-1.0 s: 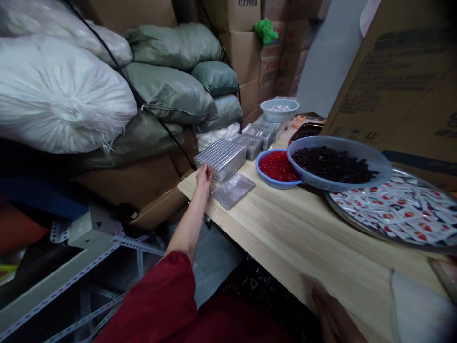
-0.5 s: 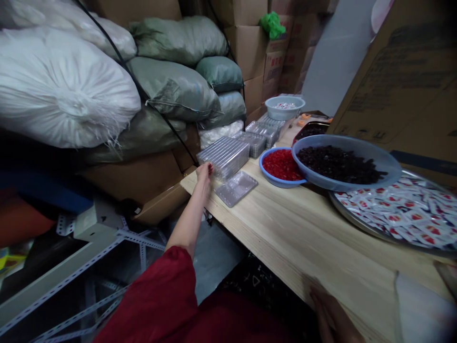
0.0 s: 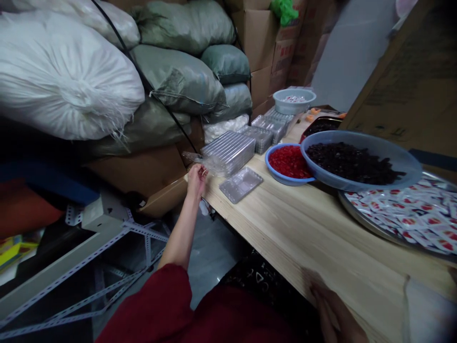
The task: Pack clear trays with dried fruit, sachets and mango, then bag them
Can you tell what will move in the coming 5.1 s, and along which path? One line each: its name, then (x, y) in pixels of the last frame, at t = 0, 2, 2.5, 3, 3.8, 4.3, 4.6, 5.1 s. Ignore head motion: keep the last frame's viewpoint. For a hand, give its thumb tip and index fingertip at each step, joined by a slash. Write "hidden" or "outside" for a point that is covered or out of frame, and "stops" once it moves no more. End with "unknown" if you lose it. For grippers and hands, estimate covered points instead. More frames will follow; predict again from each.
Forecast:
clear compartment tray: (204, 163) (344, 254) (315, 242) stops

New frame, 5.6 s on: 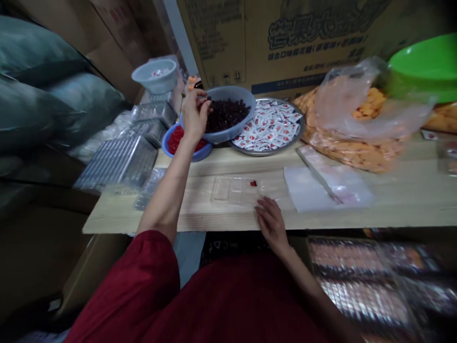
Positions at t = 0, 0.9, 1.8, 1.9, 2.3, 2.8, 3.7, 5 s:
white and red sachet: hidden hidden hidden hidden hidden hidden (277, 157) (243, 186)
red and dark dried fruit pieces: (208, 99) (254, 188) stops
red dried fruit piece: hidden hidden (178, 138) (199, 153) (255, 197) (259, 196) stops
left hand: (212, 105)/(210, 102) (189, 142)/(188, 140) (184, 140)/(182, 141) (202, 157)/(201, 155) (253, 201)/(257, 200) (255, 204)/(261, 198) (269, 149)/(270, 144) (219, 179)/(221, 177)
right hand: (261, 218)/(255, 211) (254, 206)/(251, 196) (262, 211)/(256, 204) (263, 210)/(257, 203) (264, 208)/(258, 202) (267, 145)/(262, 142) (276, 158)/(276, 161) (274, 177)/(270, 173)

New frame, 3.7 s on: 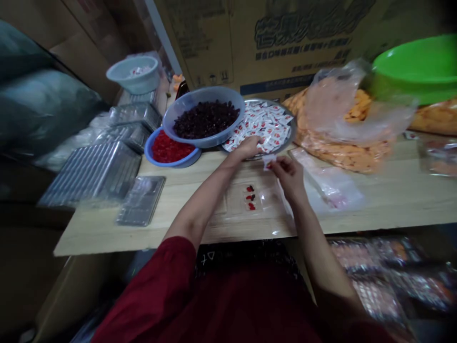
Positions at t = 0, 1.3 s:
white and red sachet: (269, 163) (235, 195)
left hand: (261, 152)/(261, 148) (208, 188)/(211, 186)
right hand: (268, 165)/(268, 167) (267, 185)/(262, 181)

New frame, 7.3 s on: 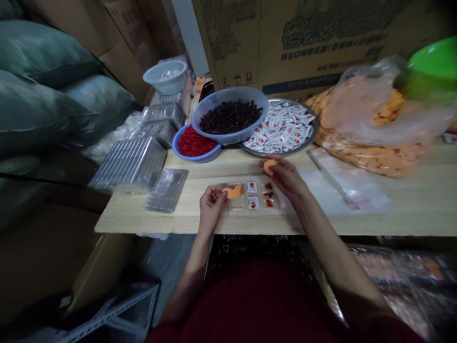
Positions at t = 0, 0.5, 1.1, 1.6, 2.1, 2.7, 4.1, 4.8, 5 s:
orange mango slices: (232, 191) (227, 190) (242, 186) (241, 196) (235, 195) stops
orange mango piece: (270, 167) (320, 98) hidden hidden hidden hidden hidden hidden hidden
left hand: (228, 191)/(223, 191) (218, 192)/(214, 192) (241, 193)/(239, 191) (237, 199)/(237, 189) (234, 201)/(234, 197) (247, 197)/(247, 177) (176, 188)/(178, 190) stops
right hand: (268, 165)/(268, 156) (317, 102)/(323, 85) (264, 179)/(259, 173) (246, 193)/(242, 183) (261, 202)/(258, 199) (252, 175)/(236, 177) (281, 198)/(278, 194) (268, 205)/(265, 200) (266, 206)/(263, 201)

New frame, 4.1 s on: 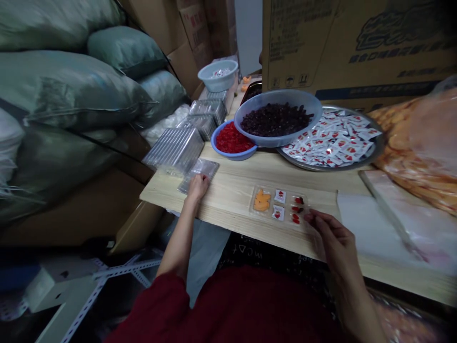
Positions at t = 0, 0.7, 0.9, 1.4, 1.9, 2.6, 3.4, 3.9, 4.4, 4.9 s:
clear plastic lid: (201, 174) (199, 174) (199, 174) (198, 174) (241, 190) (281, 202) (285, 203) (288, 202) (284, 205) (282, 208)
white and red sachet: (280, 196) (280, 196) (280, 196) (280, 196) (280, 196) (280, 196) (280, 195) (274, 194) (270, 196) (269, 198)
red and dark dried fruit pieces: (298, 200) (298, 200) (298, 200) (298, 200) (298, 200) (298, 200) (299, 200) (294, 191) (289, 192) (287, 196)
red and dark dried fruit pieces: (297, 210) (297, 210) (297, 210) (297, 210) (297, 210) (297, 210) (296, 209) (294, 200) (289, 202) (289, 204)
orange mango slices: (262, 200) (262, 200) (262, 200) (262, 200) (262, 200) (262, 200) (262, 199) (259, 203) (256, 208) (255, 210)
left hand: (207, 179)/(208, 181) (206, 180)/(205, 184) (205, 179)/(206, 182) (205, 181)/(205, 182) (244, 218)/(244, 222) (254, 197)/(252, 187) (263, 193)/(257, 189) (266, 202)/(262, 196) (262, 203)/(258, 200) (261, 208)/(256, 202)
right hand: (317, 218)/(313, 212) (300, 220)/(295, 213) (297, 220)/(293, 214) (290, 223)/(286, 218) (269, 210)/(262, 203) (306, 210)/(307, 200) (308, 210)/(303, 199) (318, 220)/(318, 207) (326, 231)/(323, 236) (313, 228)/(320, 238)

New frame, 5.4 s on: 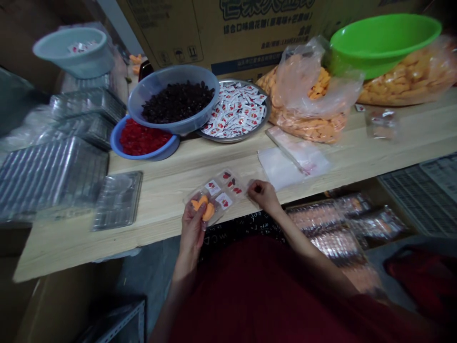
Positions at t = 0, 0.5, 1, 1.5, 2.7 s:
clear compartment tray: (216, 195) (217, 201) (217, 201) (221, 197) (243, 189)
clear plastic lid: (216, 194) (217, 200) (217, 200) (221, 197) (243, 188)
clear plastic bag: (244, 186) (233, 187) (232, 184) (246, 175) (238, 190)
white and red sachet: (212, 188) (215, 193) (215, 193) (219, 190) (239, 183)
white and red sachet: (224, 201) (226, 208) (225, 209) (229, 204) (251, 193)
red and dark dried fruit pieces: (226, 175) (228, 180) (228, 182) (233, 180) (248, 169)
red and dark dried fruit pieces: (231, 183) (233, 188) (233, 189) hidden (254, 176)
red dried fruit piece: (237, 191) (238, 198) (238, 199) hidden (260, 182)
orange mango slices: (204, 207) (204, 212) (204, 211) (209, 207) (234, 197)
left hand: (205, 203)/(199, 198) (209, 211)/(199, 202) (208, 210)/(198, 201) (212, 203)/(206, 200) (213, 206)/(206, 205)
right hand: (251, 191)/(252, 194) (245, 186)/(246, 188) (241, 186)/(243, 188) (239, 191)/(239, 197) (218, 215)/(220, 215)

